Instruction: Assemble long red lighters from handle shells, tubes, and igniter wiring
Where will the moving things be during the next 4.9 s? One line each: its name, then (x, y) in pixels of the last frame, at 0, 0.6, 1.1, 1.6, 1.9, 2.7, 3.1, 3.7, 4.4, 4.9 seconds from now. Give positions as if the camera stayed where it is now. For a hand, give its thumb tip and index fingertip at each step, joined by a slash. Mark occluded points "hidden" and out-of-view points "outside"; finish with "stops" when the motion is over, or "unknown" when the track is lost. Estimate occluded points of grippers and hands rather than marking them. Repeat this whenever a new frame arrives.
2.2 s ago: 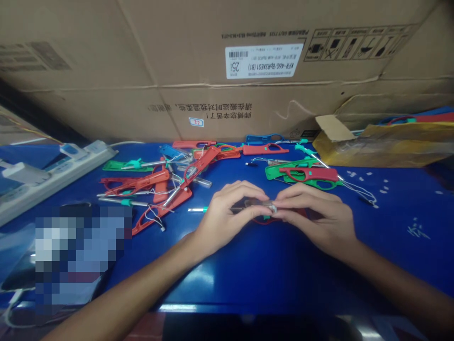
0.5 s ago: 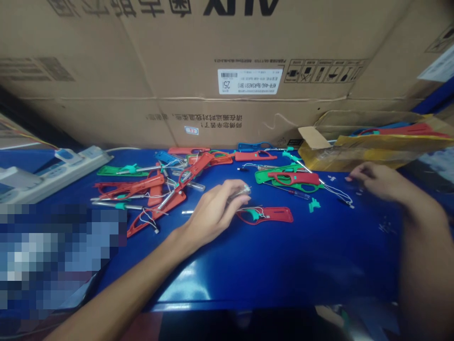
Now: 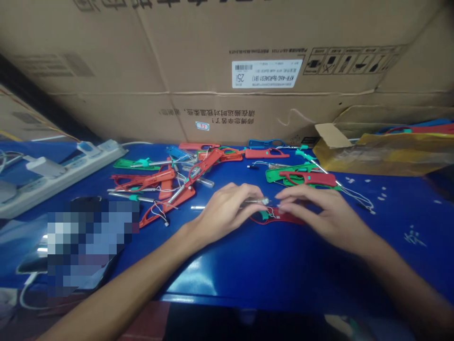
clear lighter fuel tank: (257, 202) (256, 202) (258, 204) (257, 203) (258, 202) (252, 194) (260, 203) (265, 208) (265, 202) (266, 203)
small white plastic valve lever: (277, 203) (269, 204) (270, 206) (269, 209) (270, 209) (265, 207) (272, 207) (275, 211) (275, 205) (275, 206)
left hand: (266, 209)/(261, 200) (266, 210)/(262, 201) (266, 212)/(261, 203) (263, 208)/(262, 201) (258, 204)/(263, 199) (256, 200)/(266, 198) (254, 198)/(263, 194) (259, 206)/(263, 203) (260, 202)/(271, 196) (261, 203)/(272, 195)
right hand: (283, 204)/(276, 202) (275, 207)/(274, 204) (275, 205)/(274, 207) (274, 206)/(272, 211) (275, 209)/(272, 212) (273, 214)/(269, 217) (278, 208)/(277, 204) (280, 211)/(284, 213) (281, 205)/(279, 206) (282, 209)/(276, 211)

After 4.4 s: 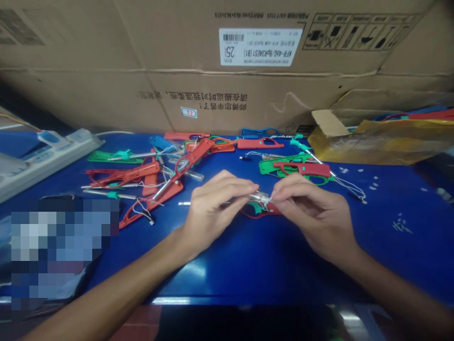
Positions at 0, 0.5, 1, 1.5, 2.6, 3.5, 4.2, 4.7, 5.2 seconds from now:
clear lighter fuel tank: (258, 198) (259, 198) (259, 197) (260, 201) (306, 166) (286, 203) (282, 203) (281, 204) (277, 208)
left hand: (253, 198)/(264, 191) (253, 198)/(266, 190) (253, 199)/(264, 192) (250, 197)/(261, 192) (258, 197)/(263, 185) (264, 226)/(266, 206) stops
right hand: (275, 201)/(274, 203) (276, 205)/(271, 208) (273, 200)/(271, 195) (273, 203)/(265, 189) (298, 179)/(292, 171) (290, 216)/(283, 212) (286, 216)/(281, 211) (279, 218)/(272, 211) (277, 222)/(275, 217)

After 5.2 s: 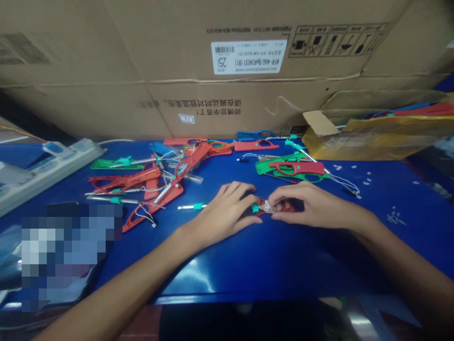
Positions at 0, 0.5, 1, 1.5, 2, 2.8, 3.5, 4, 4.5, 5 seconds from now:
clear lighter fuel tank: (273, 206) (273, 205) (272, 206) (269, 204) (264, 204) (266, 204) (268, 205) (264, 202) (260, 193) (258, 192)
red handle shell with metal tube and wiring: (265, 208) (263, 208) (263, 207) (261, 209) (258, 210) (259, 209) (261, 208) (256, 209) (247, 208) (245, 208)
left hand: (264, 223)/(260, 205) (246, 220)/(252, 204) (248, 216)/(249, 206) (247, 216)/(247, 206) (247, 217)/(246, 206) (247, 217)/(243, 207) (246, 217)/(240, 207) (247, 197)/(243, 198) (242, 200)/(237, 200) (239, 197)/(236, 203)
right hand: (273, 219)/(272, 214) (274, 218)/(268, 211) (273, 216)/(268, 212) (272, 216)/(268, 209) (267, 213)/(259, 208) (267, 212)/(261, 208) (276, 206)/(263, 200) (269, 209)/(267, 204) (269, 198)/(265, 192) (270, 198)/(265, 192)

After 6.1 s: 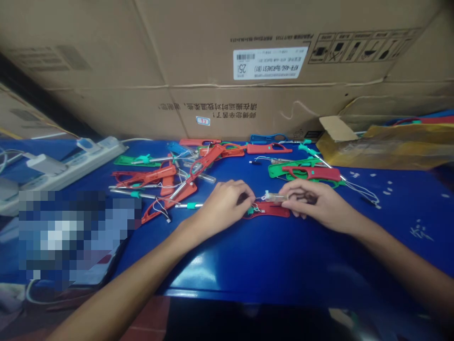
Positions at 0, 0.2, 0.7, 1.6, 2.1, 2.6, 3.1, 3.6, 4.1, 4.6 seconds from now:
left hand: (253, 197)/(253, 203) (253, 194)/(256, 200) (260, 194)/(264, 195) (260, 195)/(264, 198) (260, 195)/(263, 198) (261, 195)/(264, 200) stops
right hand: (282, 204)/(278, 197) (285, 196)/(275, 185) (278, 195)/(279, 190) (277, 197)/(279, 191) (278, 197)/(280, 192) (278, 197)/(280, 192) (277, 198)/(280, 193) (277, 199)/(277, 194) (275, 200)/(274, 195) (274, 202)/(272, 198)

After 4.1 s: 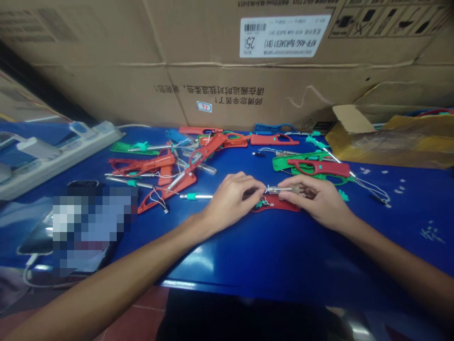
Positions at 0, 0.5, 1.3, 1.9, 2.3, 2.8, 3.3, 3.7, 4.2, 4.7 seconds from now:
clear lighter fuel tank: (284, 189) (284, 192) (284, 191) (285, 192) (285, 193) (287, 195) (282, 196) (281, 197) (279, 198) (277, 199)
left hand: (264, 191)/(267, 196) (264, 192)/(266, 196) (263, 192)/(264, 195) (266, 203)/(267, 190) (253, 196)/(256, 194) (249, 197)/(252, 198) stops
right hand: (279, 195)/(277, 189) (278, 197)/(275, 192) (279, 195)/(277, 191) (283, 198)/(278, 193) (283, 197)/(279, 194) (283, 201)/(281, 198) (284, 201)/(277, 198) (285, 201)/(276, 197) (283, 206)/(269, 196) (282, 206)/(266, 204)

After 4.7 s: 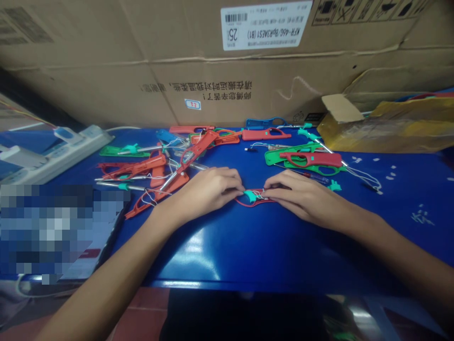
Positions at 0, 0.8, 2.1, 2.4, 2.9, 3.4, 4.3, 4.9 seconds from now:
clear lighter fuel tank: (271, 193) hidden (286, 181) stops
red handle shell with metal tube and wiring: (263, 197) (266, 195) (275, 184) stops
red handle shell half: (313, 159) (313, 159) (316, 160) (320, 156) (315, 151) (317, 143) (306, 158) (308, 156)
red handle cover with round sticker: (200, 147) (200, 147) (200, 147) (200, 147) (200, 147) (204, 143) (192, 137) (194, 139)
orange-red handle shell half: hidden hidden (223, 138) (223, 138) (223, 138) (223, 138) (220, 148) (216, 151)
left hand: (243, 193)/(244, 195) (248, 194)/(249, 192) (246, 185)/(249, 178) (240, 176)/(242, 172) (241, 178)/(241, 173) (196, 154)/(196, 142) (213, 150)/(217, 143) (211, 154)/(213, 139)
right hand: (275, 200)/(260, 198) (268, 202)/(256, 194) (317, 167)/(307, 154) (319, 163)/(311, 153) (315, 159)/(307, 146) (313, 151)/(315, 140) (309, 154)/(308, 145) (303, 158)/(298, 149)

